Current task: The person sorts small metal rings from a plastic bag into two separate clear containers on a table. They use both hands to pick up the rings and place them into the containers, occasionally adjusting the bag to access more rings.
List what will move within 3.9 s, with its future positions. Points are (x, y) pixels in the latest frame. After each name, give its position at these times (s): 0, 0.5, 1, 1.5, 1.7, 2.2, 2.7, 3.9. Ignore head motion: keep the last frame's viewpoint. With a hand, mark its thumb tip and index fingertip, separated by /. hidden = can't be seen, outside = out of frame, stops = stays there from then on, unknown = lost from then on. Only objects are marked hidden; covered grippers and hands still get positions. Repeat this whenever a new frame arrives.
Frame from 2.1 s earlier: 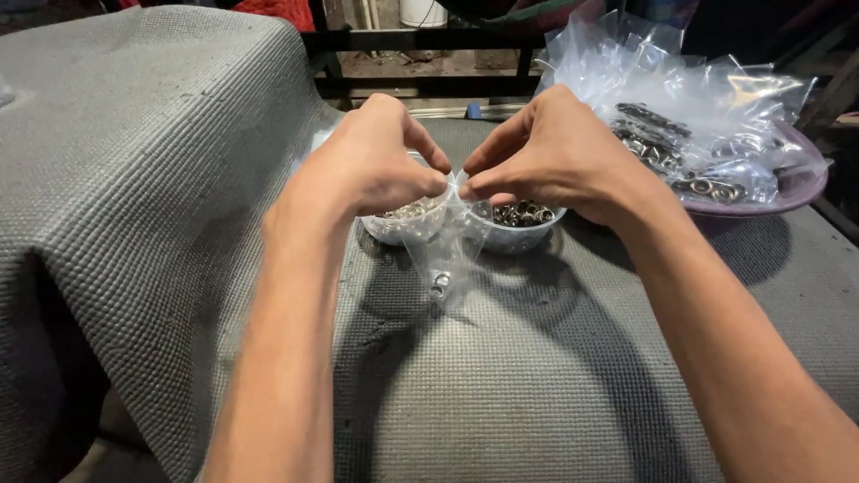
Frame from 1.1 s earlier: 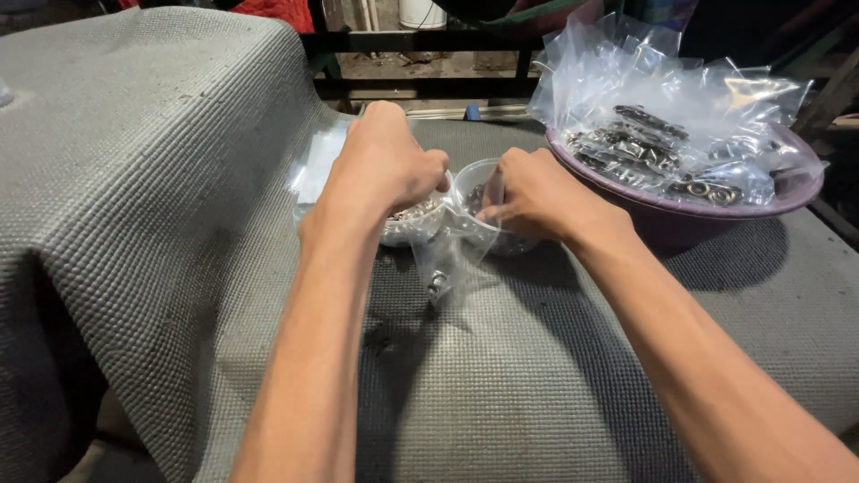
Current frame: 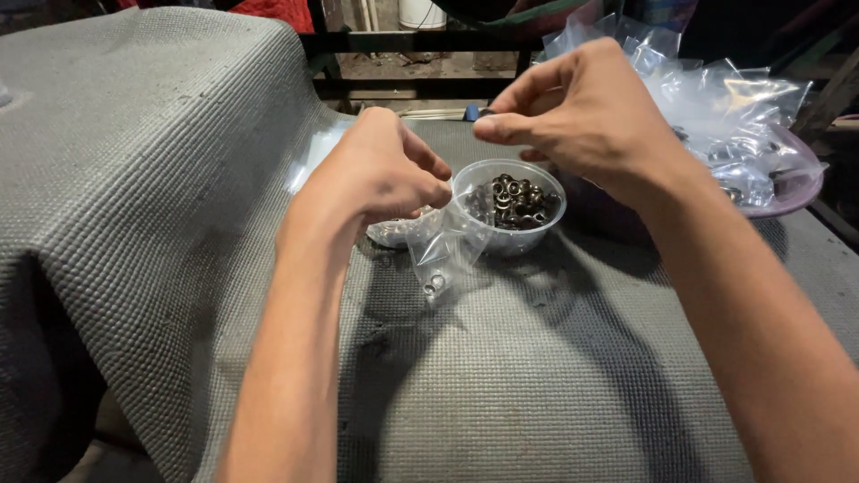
left hand: (437, 203)/(451, 191) (433, 204)/(449, 184) (402, 152)/(409, 163) (375, 212)/(386, 190) (375, 211)/(384, 193) (387, 177)/(383, 190) (456, 118)/(450, 154) (433, 196)/(451, 184)
right hand: (468, 130)/(488, 134) (445, 164)/(452, 173) (468, 178)/(470, 186) (461, 178)/(462, 184) (464, 181)/(464, 183) (464, 182)/(465, 184) (452, 182)/(457, 182) (490, 221)/(482, 218)

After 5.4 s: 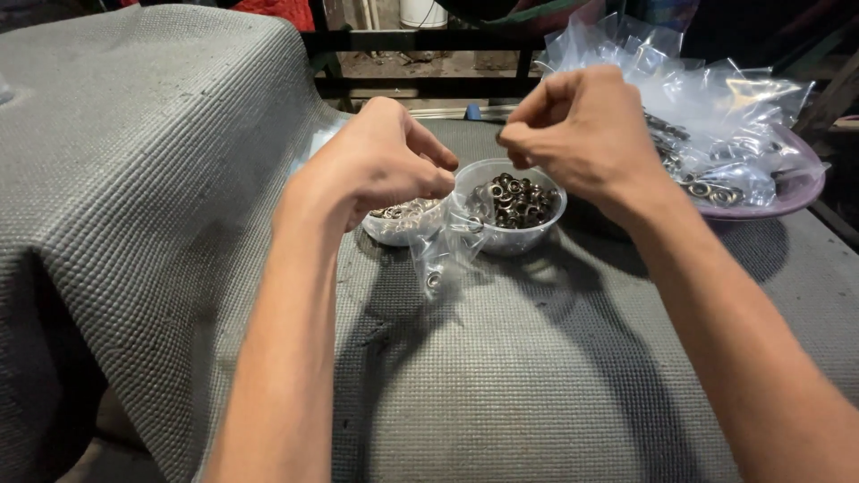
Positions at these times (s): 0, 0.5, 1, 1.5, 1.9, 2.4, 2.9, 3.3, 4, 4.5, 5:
silver metal ring: hidden hidden hidden hidden hidden hidden (418, 120) (457, 159) hidden hidden hidden
left hand: (447, 194)/(457, 179) (446, 193)/(464, 179) (455, 137)/(454, 152) (386, 207)/(383, 184) (386, 206)/(382, 185) (409, 200)/(386, 205) (410, 107)/(413, 148) (464, 145)/(460, 167) (450, 169)/(461, 176) (456, 177)/(466, 183) (454, 174)/(465, 180)
right hand: (499, 139)/(502, 141) (449, 178)/(458, 172) (461, 183)/(467, 168) (464, 183)/(470, 176) (469, 182)/(472, 175) (464, 178)/(466, 175) (465, 180)/(471, 170) (460, 177)/(466, 172) (471, 168)/(471, 161) (479, 221)/(483, 208) (473, 221)/(479, 217)

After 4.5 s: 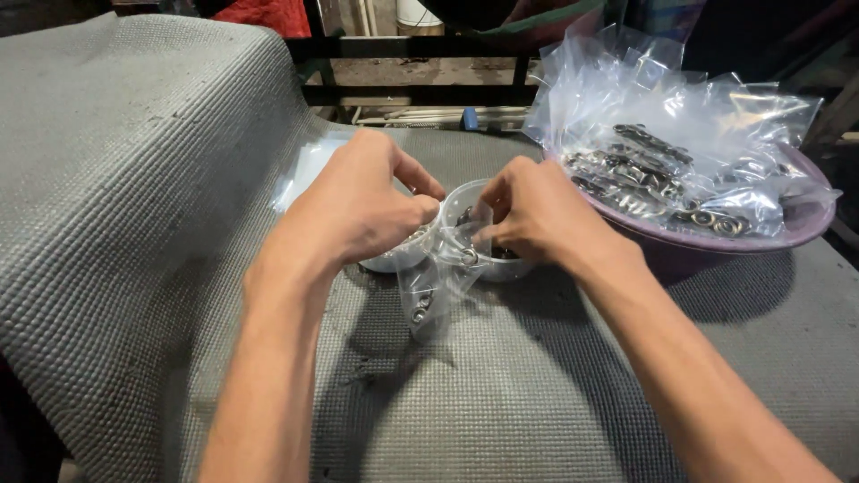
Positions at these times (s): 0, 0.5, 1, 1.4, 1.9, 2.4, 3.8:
left hand: (442, 213)/(454, 216) (440, 210)/(453, 211) (436, 207)/(455, 209) (423, 213)/(455, 204) (426, 208)/(455, 208) (385, 235)/(380, 227) (479, 207)/(453, 212)
right hand: (470, 249)/(474, 235) (465, 246)/(471, 241) (484, 224)/(474, 204) (468, 185)/(477, 183) (456, 203)/(447, 204) (473, 215)/(462, 204) (478, 228)/(460, 210)

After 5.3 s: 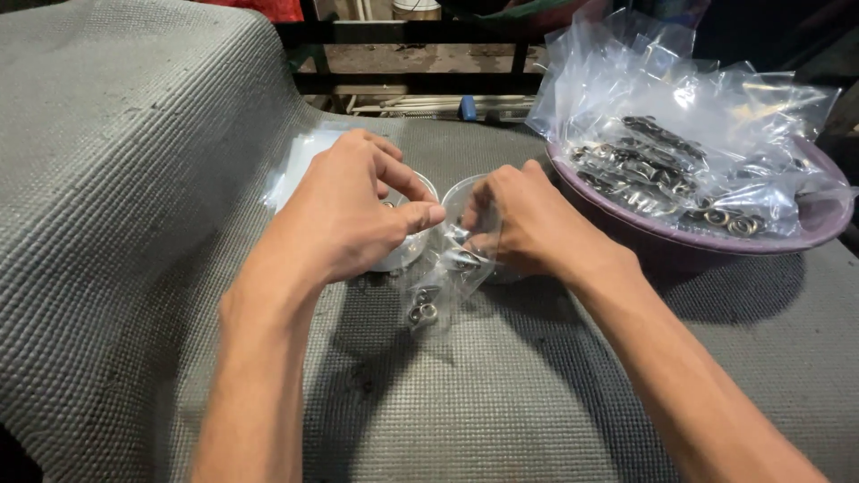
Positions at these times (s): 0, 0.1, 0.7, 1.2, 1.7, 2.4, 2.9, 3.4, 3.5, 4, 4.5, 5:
left hand: (448, 210)/(439, 224) (450, 212)/(439, 225) (450, 210)/(442, 217) (451, 209)/(443, 220) (456, 198)/(442, 218) (433, 203)/(421, 243) (445, 199)/(436, 234) (454, 198)/(442, 232) (456, 197)/(443, 231) (450, 201)/(443, 232) (449, 197)/(440, 233) (405, 192)/(392, 192)
right hand: (465, 253)/(473, 242) (462, 254)/(464, 238) (483, 215)/(476, 207) (471, 228)/(491, 221) (486, 167)/(492, 184) (427, 176)/(433, 179) (468, 243)/(472, 229) (468, 217)/(481, 216) (464, 229)/(481, 222) (482, 224)/(476, 215) (454, 196)/(465, 185) (466, 233)/(477, 206)

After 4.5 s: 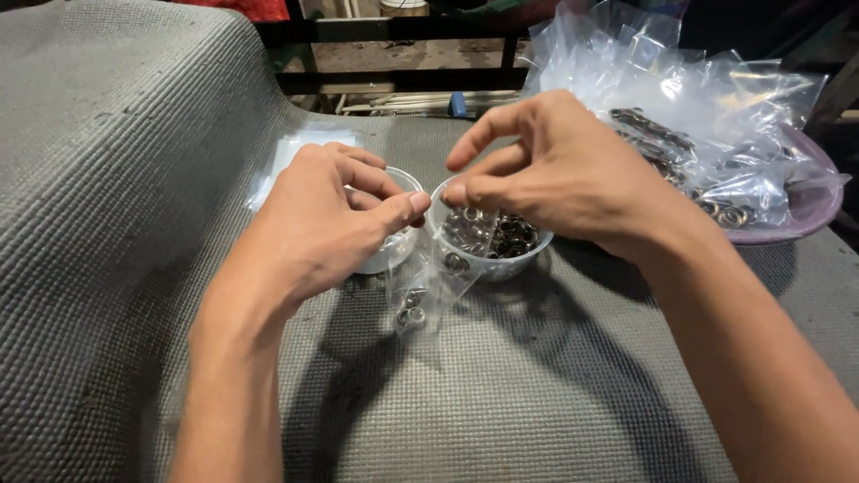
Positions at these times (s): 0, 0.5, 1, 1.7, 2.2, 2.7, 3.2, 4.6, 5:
silver metal ring: hidden hidden hidden hidden (394, 177) (447, 218) (437, 215) hidden hidden
left hand: (433, 197)/(425, 234) (390, 193)/(377, 194) (387, 222)/(375, 230) (385, 210)/(347, 219) (392, 168)/(390, 179) (461, 205)/(442, 225) (406, 220)/(434, 230) (418, 215)/(433, 224) (422, 200)/(440, 208)
right hand: (437, 197)/(449, 185) (451, 234)/(461, 205) (446, 230)/(454, 211) (439, 256)/(443, 210) (433, 258)/(438, 189) (443, 256)/(439, 172) (467, 154)/(460, 181) (433, 203)/(437, 188) (438, 218)/(431, 207)

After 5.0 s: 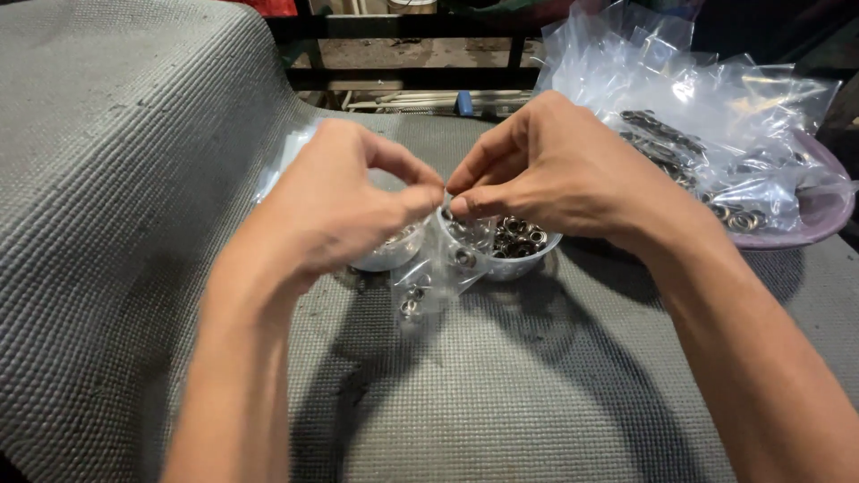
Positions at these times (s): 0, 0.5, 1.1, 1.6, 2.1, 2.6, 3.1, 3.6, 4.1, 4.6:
left hand: (435, 197)/(451, 205) (375, 234)/(368, 241) (380, 223)/(361, 240) (395, 217)/(388, 213) (437, 142)/(413, 153) (465, 187)/(444, 196) (404, 207)/(438, 194) (414, 210)/(440, 202) (412, 202)/(440, 190) (377, 167)/(387, 164)
right hand: (450, 215)/(442, 204) (452, 222)/(449, 206) (450, 227)/(445, 210) (452, 227)/(447, 211) (441, 252)/(443, 213) (443, 244)/(450, 207) (481, 243)/(474, 236) (485, 225)/(485, 230) (428, 200)/(431, 208) (442, 226)/(441, 217)

